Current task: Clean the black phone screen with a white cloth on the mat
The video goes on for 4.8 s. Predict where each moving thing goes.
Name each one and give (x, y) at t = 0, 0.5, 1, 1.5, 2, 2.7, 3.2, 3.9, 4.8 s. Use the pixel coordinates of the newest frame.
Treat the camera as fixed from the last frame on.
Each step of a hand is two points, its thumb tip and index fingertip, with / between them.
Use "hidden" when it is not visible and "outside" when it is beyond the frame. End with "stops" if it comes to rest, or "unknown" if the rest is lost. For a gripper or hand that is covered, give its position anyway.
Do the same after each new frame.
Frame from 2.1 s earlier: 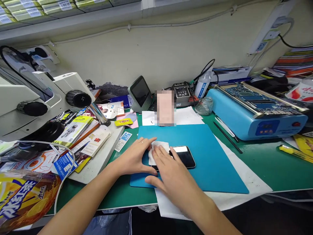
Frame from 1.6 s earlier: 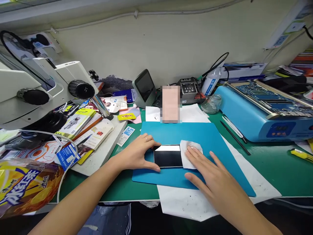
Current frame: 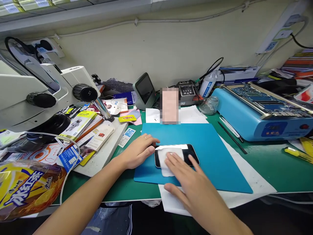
white cloth: (171, 161) (168, 151) (187, 152) (173, 158) (189, 154) (170, 162) (158, 155) (166, 154) (177, 138)
black phone: (177, 156) (177, 156) (174, 156) (177, 155) (175, 156) (177, 155) (178, 156) (177, 156) (169, 140)
left hand: (156, 146)/(160, 144) (157, 145)/(161, 145) (163, 170)/(164, 147) (163, 167)/(163, 142) (162, 170)/(164, 145) (155, 152)/(163, 142) (152, 147)/(162, 135) (163, 166)/(164, 138) (159, 148)/(158, 131)
right hand: (166, 182)/(164, 158) (155, 170)/(160, 147) (179, 173)/(180, 148) (163, 182)/(167, 154) (179, 174)/(183, 149) (165, 185)/(163, 161) (146, 180)/(150, 152) (156, 178)/(158, 151) (171, 153)/(172, 133)

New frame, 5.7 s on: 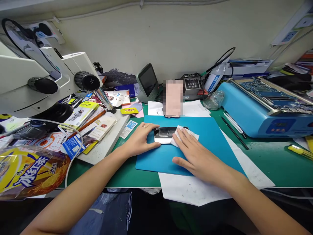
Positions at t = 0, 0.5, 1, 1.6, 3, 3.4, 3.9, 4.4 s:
white cloth: (184, 136) (164, 130) (185, 134) (179, 138) (164, 138) (182, 132) (177, 136) (185, 134)
left hand: (160, 143)/(160, 127) (157, 143)/(158, 121) (158, 140)/(159, 124) (155, 130)/(156, 123) (152, 127)/(157, 125) stops
right hand: (172, 158)/(172, 134) (148, 150)/(154, 126) (173, 157)/(174, 133) (166, 166)/(166, 137) (148, 165)/(153, 136) (166, 153)/(170, 129) (163, 161)/(165, 135) (172, 151)/(172, 127)

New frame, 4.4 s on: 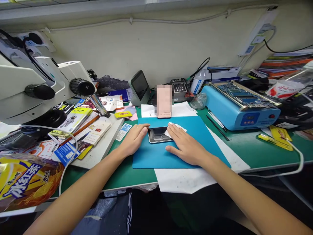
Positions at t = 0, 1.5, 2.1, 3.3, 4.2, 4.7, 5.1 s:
white cloth: (176, 131) (166, 131) (164, 129) (164, 131) (175, 130) stops
left hand: (146, 126)/(150, 126) (155, 140)/(155, 125) (158, 138)/(157, 122) (156, 129)/(158, 124) (158, 131)/(159, 125) (159, 130)/(159, 124) (160, 135)/(160, 124)
right hand: (165, 147)/(164, 126) (170, 145)/(158, 134) (168, 138)/(157, 132) (168, 148)/(156, 133) (173, 130)/(167, 129) (173, 131)/(171, 133) (173, 131)/(172, 134)

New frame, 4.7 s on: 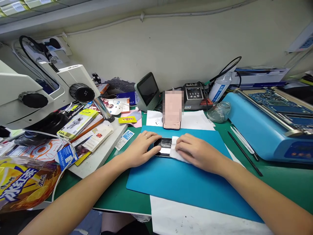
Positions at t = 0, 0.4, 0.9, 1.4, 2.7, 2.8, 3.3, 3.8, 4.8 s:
white cloth: (180, 149) (180, 150) (180, 150) (180, 150) (180, 149) (180, 150) (173, 145) (169, 149) (168, 150)
left hand: (161, 147)/(163, 138) (163, 152)/(164, 138) (163, 154)/(164, 138) (162, 154)/(164, 138) (163, 153)/(165, 138) (162, 153)/(165, 138) (161, 148)/(165, 138) (167, 165)/(174, 145) (166, 164)/(175, 152)
right hand: (179, 150)/(176, 152) (178, 150)/(177, 153) (179, 151)/(179, 154) (179, 152)/(179, 155) (176, 158)/(169, 146) (176, 157)/(171, 148) (175, 159)/(170, 153) (177, 152)/(173, 149) (173, 160)/(170, 138)

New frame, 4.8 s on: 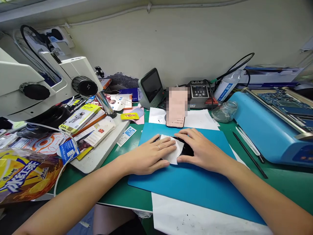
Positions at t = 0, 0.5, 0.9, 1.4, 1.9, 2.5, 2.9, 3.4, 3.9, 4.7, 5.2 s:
white cloth: (171, 149) (182, 155) (190, 152) (185, 151) (190, 153) (190, 151) (188, 152) (191, 149) (190, 151) (204, 157) (208, 150)
left hand: (168, 162)/(178, 151) (157, 154)/(166, 137) (164, 155)/(165, 135) (164, 155)/(167, 136) (164, 155)/(167, 136) (164, 156)/(167, 136) (164, 155)/(167, 136) (164, 156)/(167, 136) (164, 156)/(167, 136) (164, 156)/(165, 138) (162, 158)/(161, 138)
right hand: (176, 159)/(173, 137) (184, 170)/(175, 147) (181, 153)/(183, 155) (181, 155)/(178, 152) (181, 155)/(174, 136) (181, 158)/(174, 134) (181, 159)/(173, 132) (182, 158)/(174, 132) (180, 151)/(174, 135) (187, 138)/(183, 134) (175, 148)/(170, 142)

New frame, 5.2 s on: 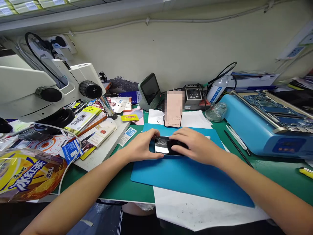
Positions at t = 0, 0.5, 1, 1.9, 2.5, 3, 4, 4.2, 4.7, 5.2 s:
left hand: (162, 155)/(161, 137) (163, 157)/(163, 127) (166, 161)/(166, 130) (162, 157)/(165, 135) (163, 158)/(167, 136) (163, 159)/(167, 135) (165, 159)/(167, 127) (165, 158)/(167, 126) (161, 139)/(160, 131) (151, 126)/(151, 128)
right hand: (173, 145)/(169, 140) (158, 140)/(158, 142) (156, 143)/(159, 142) (152, 145)/(159, 144) (152, 146)/(160, 144) (152, 146)/(159, 143) (155, 146)/(160, 142) (159, 147)/(159, 142) (186, 134)/(173, 131) (201, 115)/(186, 122)

